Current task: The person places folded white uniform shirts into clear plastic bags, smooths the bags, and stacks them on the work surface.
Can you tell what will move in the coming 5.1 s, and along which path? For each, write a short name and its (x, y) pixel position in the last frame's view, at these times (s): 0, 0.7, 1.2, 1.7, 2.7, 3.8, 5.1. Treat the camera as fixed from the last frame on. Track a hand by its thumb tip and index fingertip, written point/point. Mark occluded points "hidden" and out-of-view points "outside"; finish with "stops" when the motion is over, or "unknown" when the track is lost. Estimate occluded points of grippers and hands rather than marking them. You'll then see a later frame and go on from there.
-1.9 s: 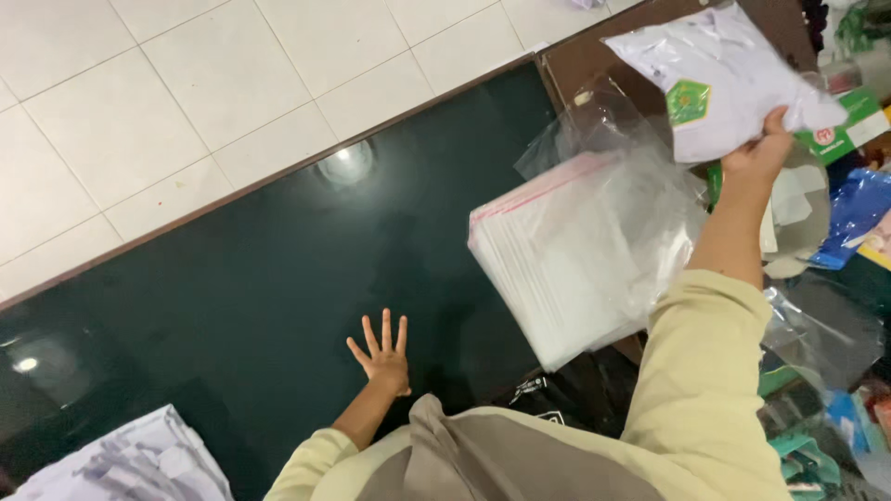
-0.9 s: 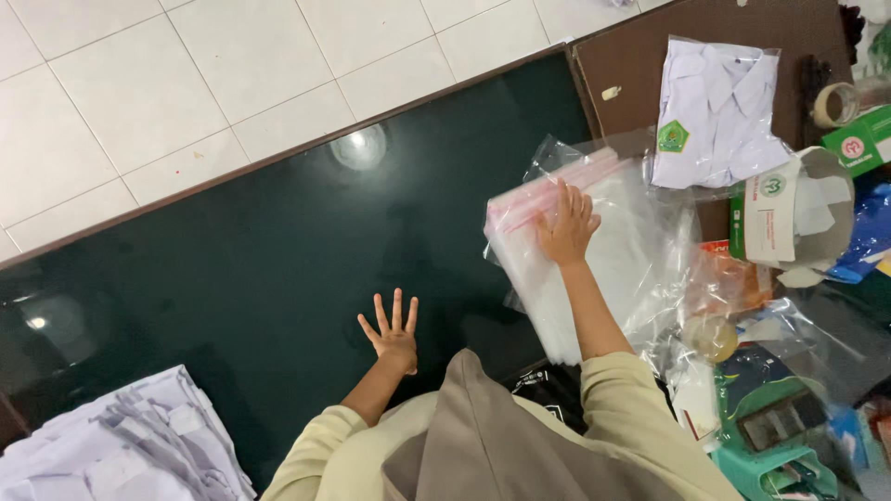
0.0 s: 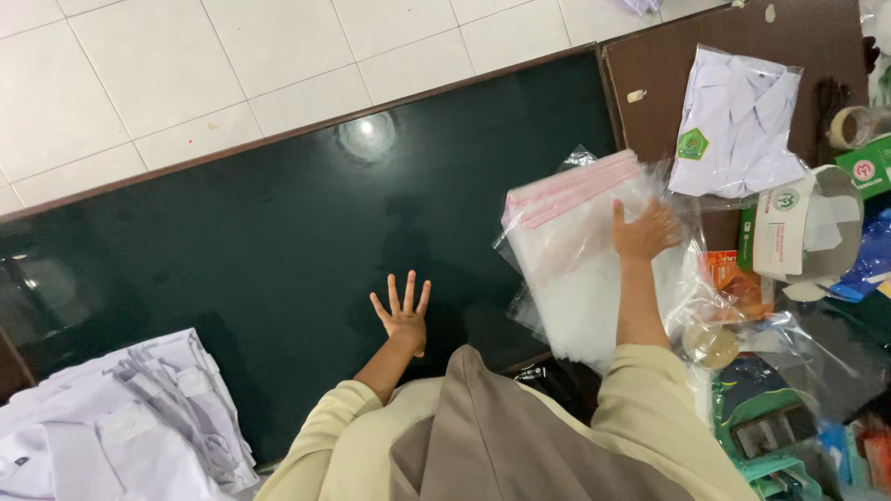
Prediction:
folded white uniform shirt: (104, 438) (104, 438) (104, 438) (104, 438) (146, 379) (395, 276) (380, 292)
large clear plastic wrapper: (606, 250) (616, 243) (630, 238) (625, 222) stops
left hand: (420, 365)/(427, 291) (418, 367)/(424, 302) (352, 391)/(357, 366) (323, 434)/(327, 419) outside/(171, 476) (331, 354)/(315, 361) (329, 395)/(310, 373)
right hand: (615, 209)/(658, 202) (580, 285)/(625, 235) (575, 318)/(600, 268) (575, 293)/(588, 271) outside/(148, 492) (422, 306)/(428, 304) (390, 354)/(393, 316)

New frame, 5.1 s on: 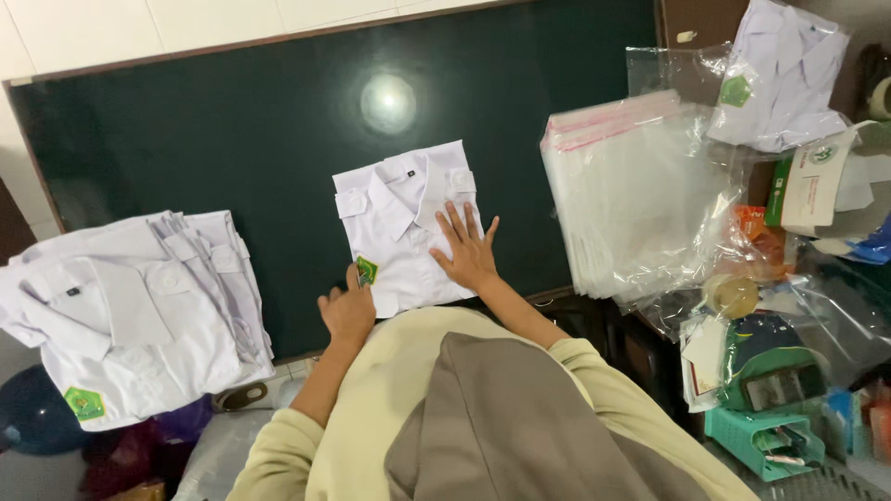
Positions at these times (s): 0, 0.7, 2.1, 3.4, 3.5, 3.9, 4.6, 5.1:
folded white uniform shirt: (409, 230) (417, 231) (413, 240) (404, 238) (421, 239) (478, 237) (470, 238) (461, 244)
clear plastic bag: hidden (639, 191) (362, 243) (264, 234) (272, 234) (300, 239) stops
left hand: (368, 295)/(352, 272) (375, 289)/(373, 261) (330, 286)/(333, 279) (360, 282)/(328, 261) (358, 288)/(323, 268) (433, 294)/(422, 255) (449, 245)/(436, 239) (480, 272)/(463, 259)
right hand: (433, 258)/(439, 222) (646, 176)/(650, 173) (463, 245)/(492, 214) (417, 246)/(459, 224) (435, 245)/(463, 221) (489, 235)/(514, 213) (485, 241)/(500, 221) (450, 285)/(483, 237)

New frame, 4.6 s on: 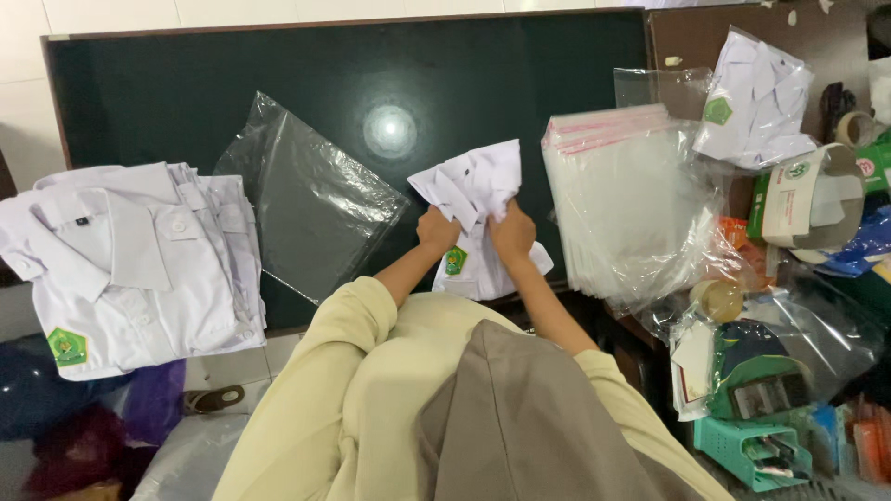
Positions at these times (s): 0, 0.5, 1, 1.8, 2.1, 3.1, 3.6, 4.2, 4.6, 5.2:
folded white uniform shirt: (476, 220) (468, 223) (523, 234) (459, 238) (472, 234) (491, 196) (539, 198) (536, 191) (472, 199) (476, 196)
clear plastic bag: (313, 198) (313, 198) (317, 202) (366, 190) (359, 185) (511, 168) (549, 189) (547, 174) (471, 193) (478, 189)
left hand: (455, 226)/(442, 221) (484, 249)/(468, 240) (373, 290)/(364, 260) (416, 211)/(419, 201) (416, 213)/(416, 192) (496, 213)/(453, 159) (522, 263)/(492, 204) (491, 249)/(472, 235) (459, 233)/(450, 237) (458, 264)/(445, 248)
right hand: (490, 220)/(506, 204) (455, 261)/(489, 216) (524, 227)/(518, 235) (467, 254)/(467, 239) (467, 251)/(471, 229) (490, 211)/(510, 205) (537, 196)/(541, 187) (543, 179)/(537, 194) (464, 179)/(495, 165) (499, 186)/(506, 182)

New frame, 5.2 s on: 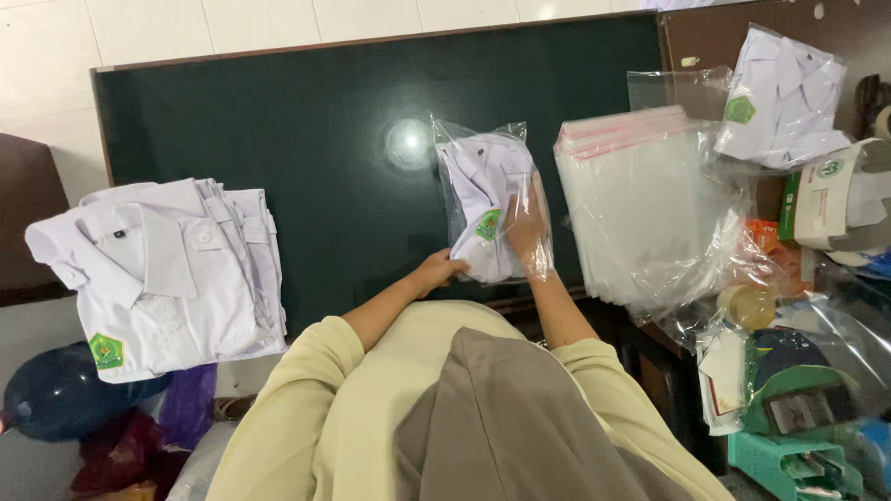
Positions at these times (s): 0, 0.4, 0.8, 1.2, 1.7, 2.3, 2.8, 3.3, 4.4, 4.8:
folded white uniform shirt: (490, 206) (492, 209) (493, 208) (484, 209) (477, 207) (476, 214) (505, 135) (471, 169) (475, 172) (483, 222)
clear plastic bag: (491, 199) (492, 203) (493, 202) (484, 206) (477, 204) (476, 211) (505, 135) (471, 169) (474, 174) (483, 222)
left hand: (474, 273)/(462, 259) (476, 267)/(457, 259) (483, 264)/(465, 262) (469, 252)/(452, 258) (465, 251)/(444, 249) (452, 254)/(441, 242) (562, 247)/(554, 194) (449, 275)/(424, 258) (456, 266)/(449, 263) (401, 238)/(409, 242)
right hand: (513, 196)/(520, 192) (503, 212)/(508, 183) (476, 192)/(503, 158) (450, 227)/(441, 207) (450, 200)/(444, 177) (472, 292)/(467, 251) (495, 244)/(492, 243) (541, 214)/(536, 226) (546, 214)/(556, 216) (564, 211)/(581, 232)

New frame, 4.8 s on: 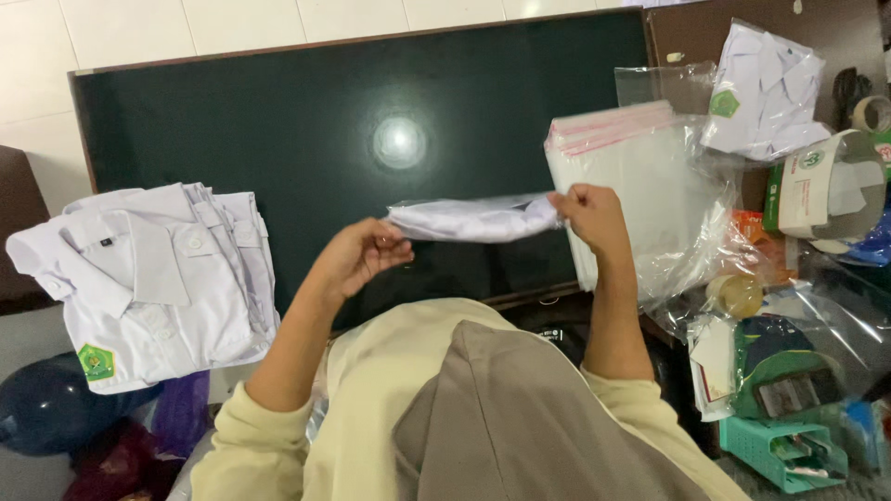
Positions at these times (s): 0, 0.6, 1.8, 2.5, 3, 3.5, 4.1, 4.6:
folded white uniform shirt: (473, 218) (423, 166) (419, 183) (416, 181) (422, 193) stops
clear plastic bag: (473, 218) (424, 171) (420, 188) (416, 184) (422, 193) stops
left hand: (391, 236)/(399, 240) (369, 267)/(375, 271) (427, 264)/(428, 260) (424, 287)/(425, 265) (426, 276)/(431, 272) (432, 277)/(432, 275) (402, 294)/(394, 291) (397, 287)/(387, 290)
right hand: (553, 205)/(570, 225) (504, 225)/(512, 235) (480, 274)/(475, 263) (472, 263)/(476, 263) (479, 252)/(482, 250) (471, 279)/(451, 265) (473, 275)/(466, 247) (473, 275)/(465, 247)

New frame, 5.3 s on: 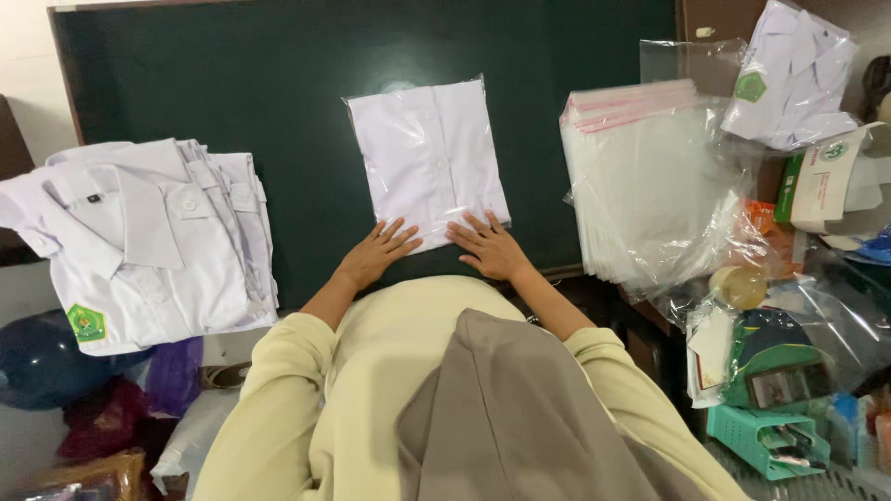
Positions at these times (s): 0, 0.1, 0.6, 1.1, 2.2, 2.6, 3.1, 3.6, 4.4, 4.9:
folded white uniform shirt: (427, 167) (426, 164) (423, 158) (428, 189) (791, 103) stops
clear plastic bag: (427, 167) (426, 164) (423, 158) (428, 189) (791, 103) stops
folded white uniform shirt: (123, 255) (123, 255) (123, 255) (123, 255) (123, 255) (123, 255) (123, 255) (123, 255) (338, 245) (430, 198)
left hand: (399, 261)/(425, 249) (400, 263)/(422, 249) (408, 257)/(424, 238) (466, 232)/(462, 243) (384, 239)/(383, 238) (385, 263)/(386, 258) (306, 320)/(246, 266) (258, 319)/(229, 286) (412, 284)/(399, 248) (402, 254)/(370, 230)
right hand: (453, 266)/(441, 238) (463, 259)/(454, 229) (475, 261)/(474, 225) (493, 243)/(484, 222) (743, 201)/(800, 183) (737, 178)/(778, 163) (445, 276)/(434, 277) (431, 264)/(424, 267) (377, 237)/(381, 222) (475, 210)/(484, 194)

